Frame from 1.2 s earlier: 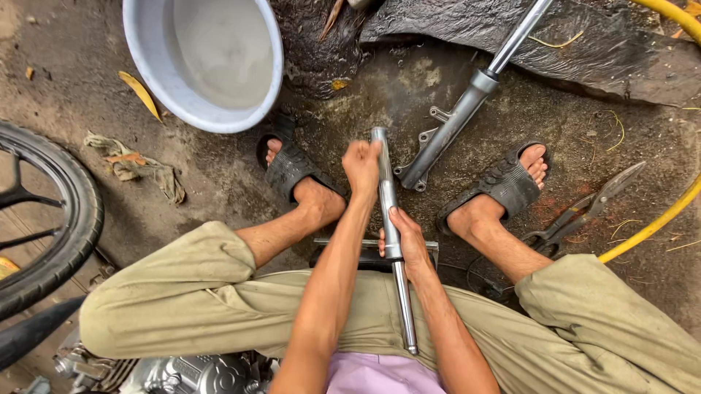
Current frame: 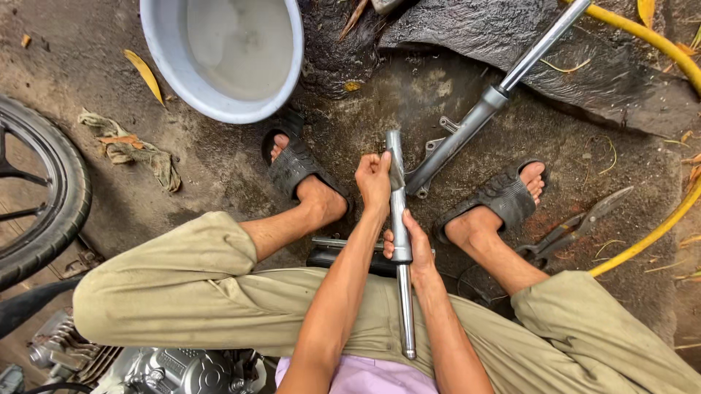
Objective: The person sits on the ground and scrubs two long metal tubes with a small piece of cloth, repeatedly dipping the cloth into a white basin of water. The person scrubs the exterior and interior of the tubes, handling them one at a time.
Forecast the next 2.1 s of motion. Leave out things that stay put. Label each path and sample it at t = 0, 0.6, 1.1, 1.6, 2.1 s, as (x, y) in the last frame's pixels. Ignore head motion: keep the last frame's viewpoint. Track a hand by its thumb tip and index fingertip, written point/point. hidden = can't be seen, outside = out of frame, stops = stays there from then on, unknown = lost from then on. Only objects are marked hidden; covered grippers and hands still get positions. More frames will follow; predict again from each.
small grey scrubbing cloth: (395, 173) (398, 178) (404, 157) (253, 54) (273, 87)
left hand: (386, 152)/(380, 162) (387, 158)/(384, 166) (398, 143)/(390, 151) (226, 24)/(218, 26) (282, 65)/(285, 56)
right hand: (404, 209)/(393, 222) (409, 209)/(392, 220) (414, 210)/(391, 214) (404, 215)/(393, 211) (411, 210)/(388, 207)

